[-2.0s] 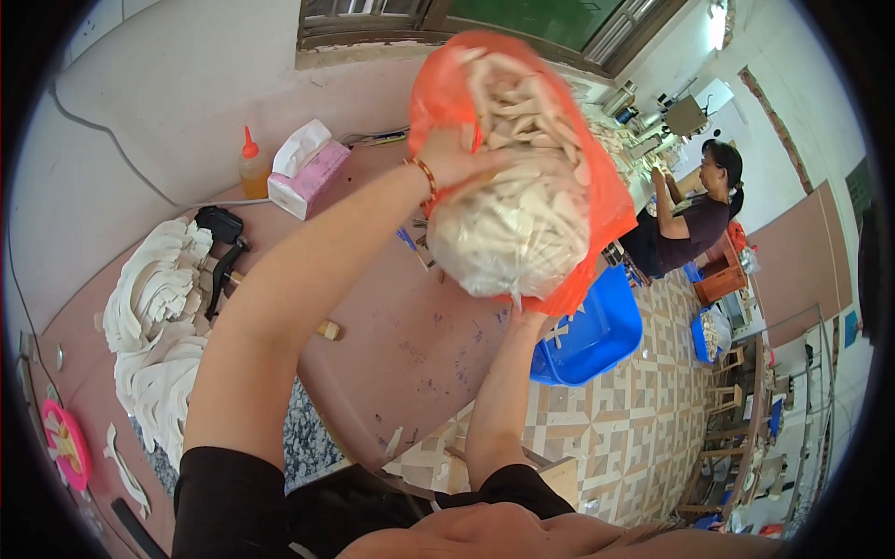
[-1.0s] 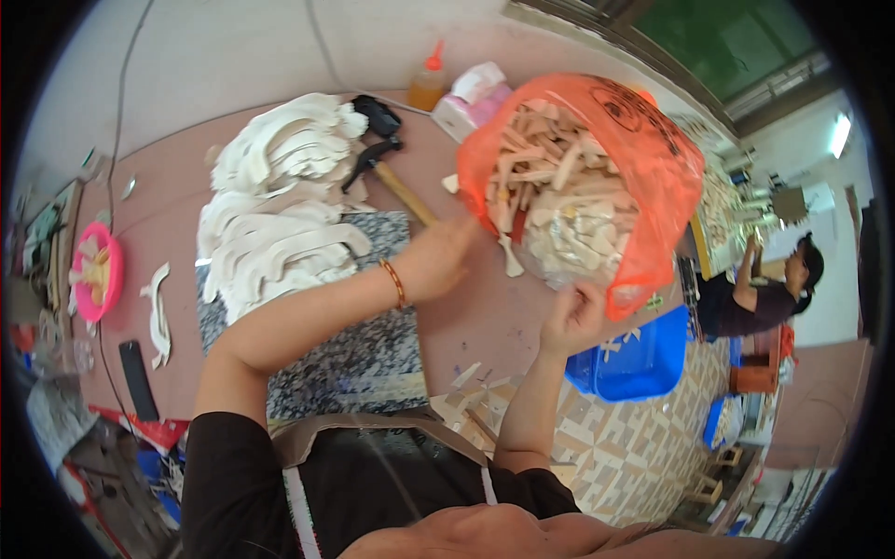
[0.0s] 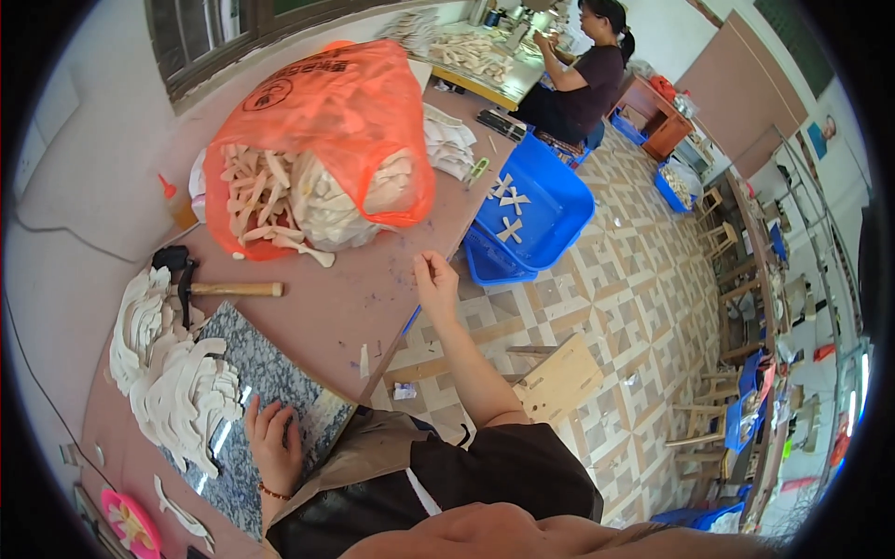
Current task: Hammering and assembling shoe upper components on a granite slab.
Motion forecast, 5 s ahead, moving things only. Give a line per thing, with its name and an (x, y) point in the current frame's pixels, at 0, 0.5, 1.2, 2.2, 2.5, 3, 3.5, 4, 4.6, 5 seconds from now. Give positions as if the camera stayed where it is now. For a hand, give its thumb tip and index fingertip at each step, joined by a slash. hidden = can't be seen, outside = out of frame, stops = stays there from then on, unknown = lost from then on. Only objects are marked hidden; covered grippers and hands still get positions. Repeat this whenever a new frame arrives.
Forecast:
cream fabric bow: hidden hidden hidden hidden hidden (284, 220) (254, 361) (285, 363) (270, 388) (289, 411)
left hand: (288, 428)/(288, 414) (340, 422)/(338, 408) (271, 483)/(258, 479) (282, 496)/(273, 487) (273, 503)/(264, 494) (253, 461)/(238, 447) (270, 378)/(246, 358) (300, 430)/(284, 416) (273, 388)/(264, 379) (285, 391)/(288, 379)
right hand: (411, 259)/(409, 261) (380, 278)/(386, 274) (406, 222)/(412, 220) (334, 241)/(335, 235) (294, 169)/(289, 162) (308, 224)/(303, 210) (270, 366)/(255, 360) (282, 362)/(271, 367) (290, 381)/(281, 367) (276, 353)/(273, 347)

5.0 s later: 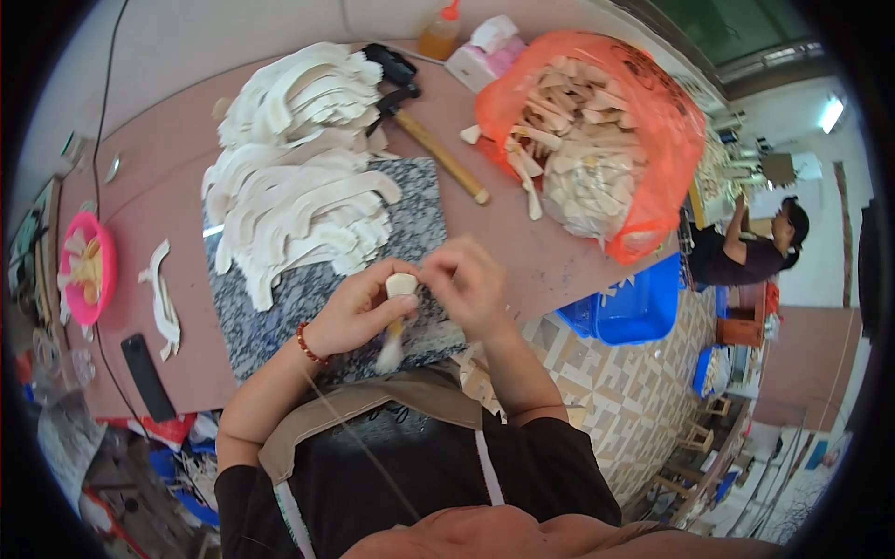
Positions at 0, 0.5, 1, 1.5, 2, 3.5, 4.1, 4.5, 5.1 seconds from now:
cream fabric bow: (397, 316) (411, 257) (408, 234) (397, 227) (396, 229) (448, 295) (396, 230) (407, 232) (426, 233)
cream fabric bow: (529, 186) (526, 181) (447, 251) (435, 233) (414, 242) (453, 257) (416, 209) (423, 213) (446, 220)
left hand: (411, 296)/(419, 286) (439, 242)/(441, 233) (446, 217)/(443, 217) (424, 196)/(419, 194) (396, 185)/(411, 197) (465, 274)/(463, 260) (417, 186)/(412, 186) (425, 192)/(422, 190) (447, 208)/(448, 195)
right hand: (434, 258)/(438, 252) (515, 211)/(523, 203) (461, 271)/(427, 273) (482, 252)/(424, 281) (433, 284)/(434, 277) (466, 265)/(470, 260) (444, 259)/(452, 234) (427, 271)/(433, 254) (464, 263)/(486, 218)

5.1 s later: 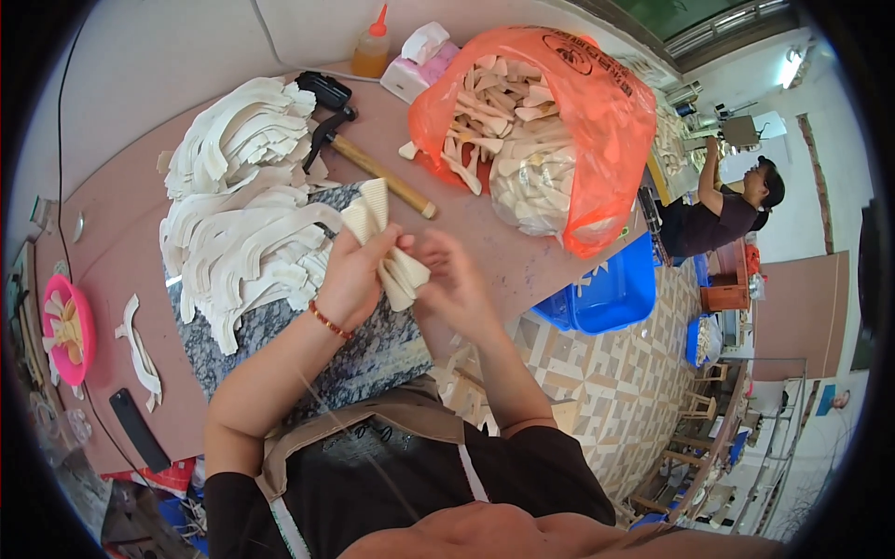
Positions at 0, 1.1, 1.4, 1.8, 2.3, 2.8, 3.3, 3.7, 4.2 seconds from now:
orange plastic bag of fabric pieces: (537, 136) (567, 128) (620, 112) (595, 88) (577, 83) (571, 81) (580, 84) stops
left hand: (395, 229)/(394, 215) (511, 93)/(502, 106) (650, 29)/(644, 37) (643, 72)/(625, 49) (366, 295)/(376, 265) (286, 369)/(286, 340) (263, 354)/(265, 327) (298, 361)/(298, 343) (231, 376)/(227, 367)
right hand: (420, 280)/(436, 231) (489, 239)/(539, 212) (552, 153)/(615, 143) (624, 115)/(663, 106) (639, 130)/(666, 127) (600, 145)/(649, 143) (654, 199)/(666, 205) (532, 129)/(591, 127) (552, 114)/(588, 115)

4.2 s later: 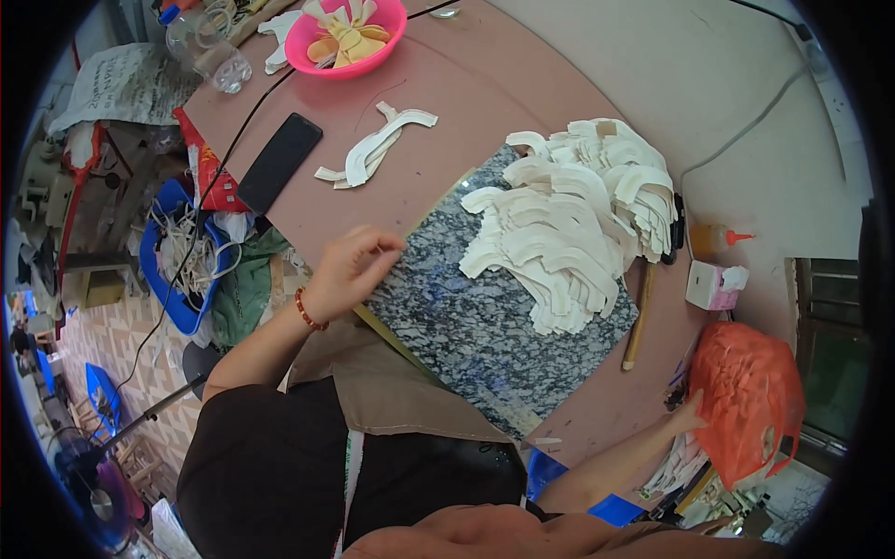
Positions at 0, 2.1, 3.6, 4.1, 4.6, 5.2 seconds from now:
black-headed hammer with wooden handle: (642, 307) (505, 356) (488, 335) (489, 327) (485, 326) (474, 328)
curved white shoe upper strip: hidden (454, 307) (426, 296) (432, 294) (427, 296) (417, 301)
left hand: (389, 253)/(396, 244) (411, 304)/(444, 297) (406, 301)/(421, 282) (400, 303)/(418, 288) (398, 312)/(413, 294) (398, 313)/(401, 291)
right hand: (703, 384)/(712, 409) (473, 340)/(491, 318) (443, 321)/(463, 306) (443, 316)/(460, 302) (440, 317)/(461, 298) (432, 317)/(453, 303)

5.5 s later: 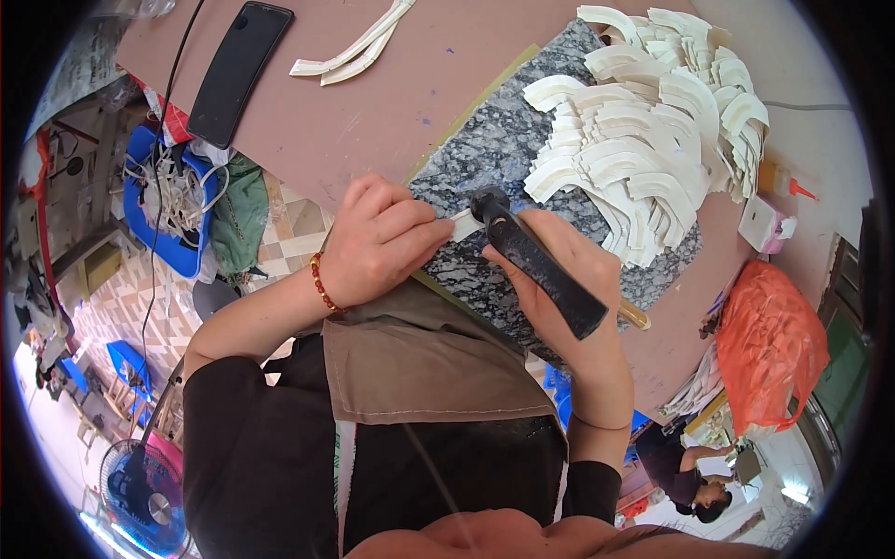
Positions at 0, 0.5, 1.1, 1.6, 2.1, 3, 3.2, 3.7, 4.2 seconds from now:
black-headed hammer with wooden handle: (545, 268) (537, 273) (633, 262) (642, 285) (613, 310) (618, 279) (618, 283) (605, 287) (599, 292)
curved white shoe upper strip: (463, 224) (453, 226) (520, 224) (273, 112) (542, 234) (543, 239) (545, 237) (534, 241) (519, 241)
left hand: (434, 241)/(447, 226) (445, 246)/(448, 213) (456, 213)/(470, 182) (355, 180)/(381, 153) (512, 238)/(536, 231) (499, 252)/(545, 230) (501, 253)/(549, 230) (496, 245)/(530, 230) (469, 248)/(509, 237)
right hand: (487, 256)/(513, 233) (478, 264)/(503, 240) (589, 237)/(608, 227) (599, 263)/(616, 255) (572, 293)/(592, 289) (573, 260)/(597, 261) (576, 261)/(601, 259) (563, 261)/(588, 259) (554, 275)/(581, 269)

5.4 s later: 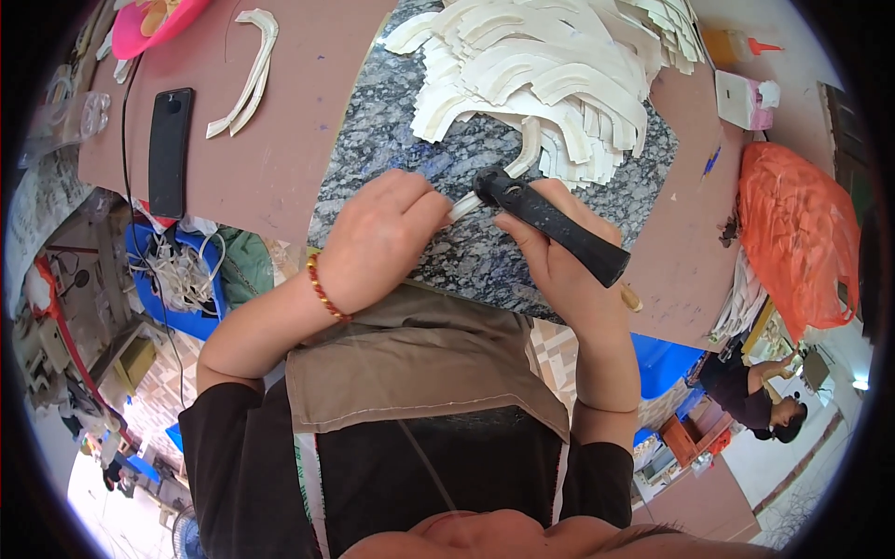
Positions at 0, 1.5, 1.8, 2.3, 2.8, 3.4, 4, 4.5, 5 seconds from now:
black-headed hammer with wooden handle: (558, 229) (511, 259) (502, 255) (582, 234) (615, 233) (575, 248) (564, 253) (590, 250) (615, 267)
curved white shoe upper strip: (468, 204) (478, 198) (478, 200) (467, 198) (371, 144) (261, 67) stops
curved white shoe upper strip: hidden hidden hidden hidden hidden hidden (551, 158) (566, 108) (383, 249)
curved white shoe upper strip: hidden hidden hidden hidden hidden hidden hidden (503, 190) (497, 173)
left hand: (429, 227)/(446, 207) (377, 226)/(397, 206) (375, 231)/(392, 211) (423, 242)/(419, 209) (330, 186)/(351, 139) (545, 152)/(570, 138) (541, 141)/(561, 143) (571, 122)/(578, 108) (442, 228)/(469, 192)
right hand: (497, 217)/(525, 206) (449, 258)/(466, 234) (445, 260)/(465, 235) (529, 242)/(540, 228) (577, 232)/(585, 226) (531, 239)/(551, 228) (516, 240)/(542, 231) (552, 237)/(569, 227) (568, 260)/(585, 247)

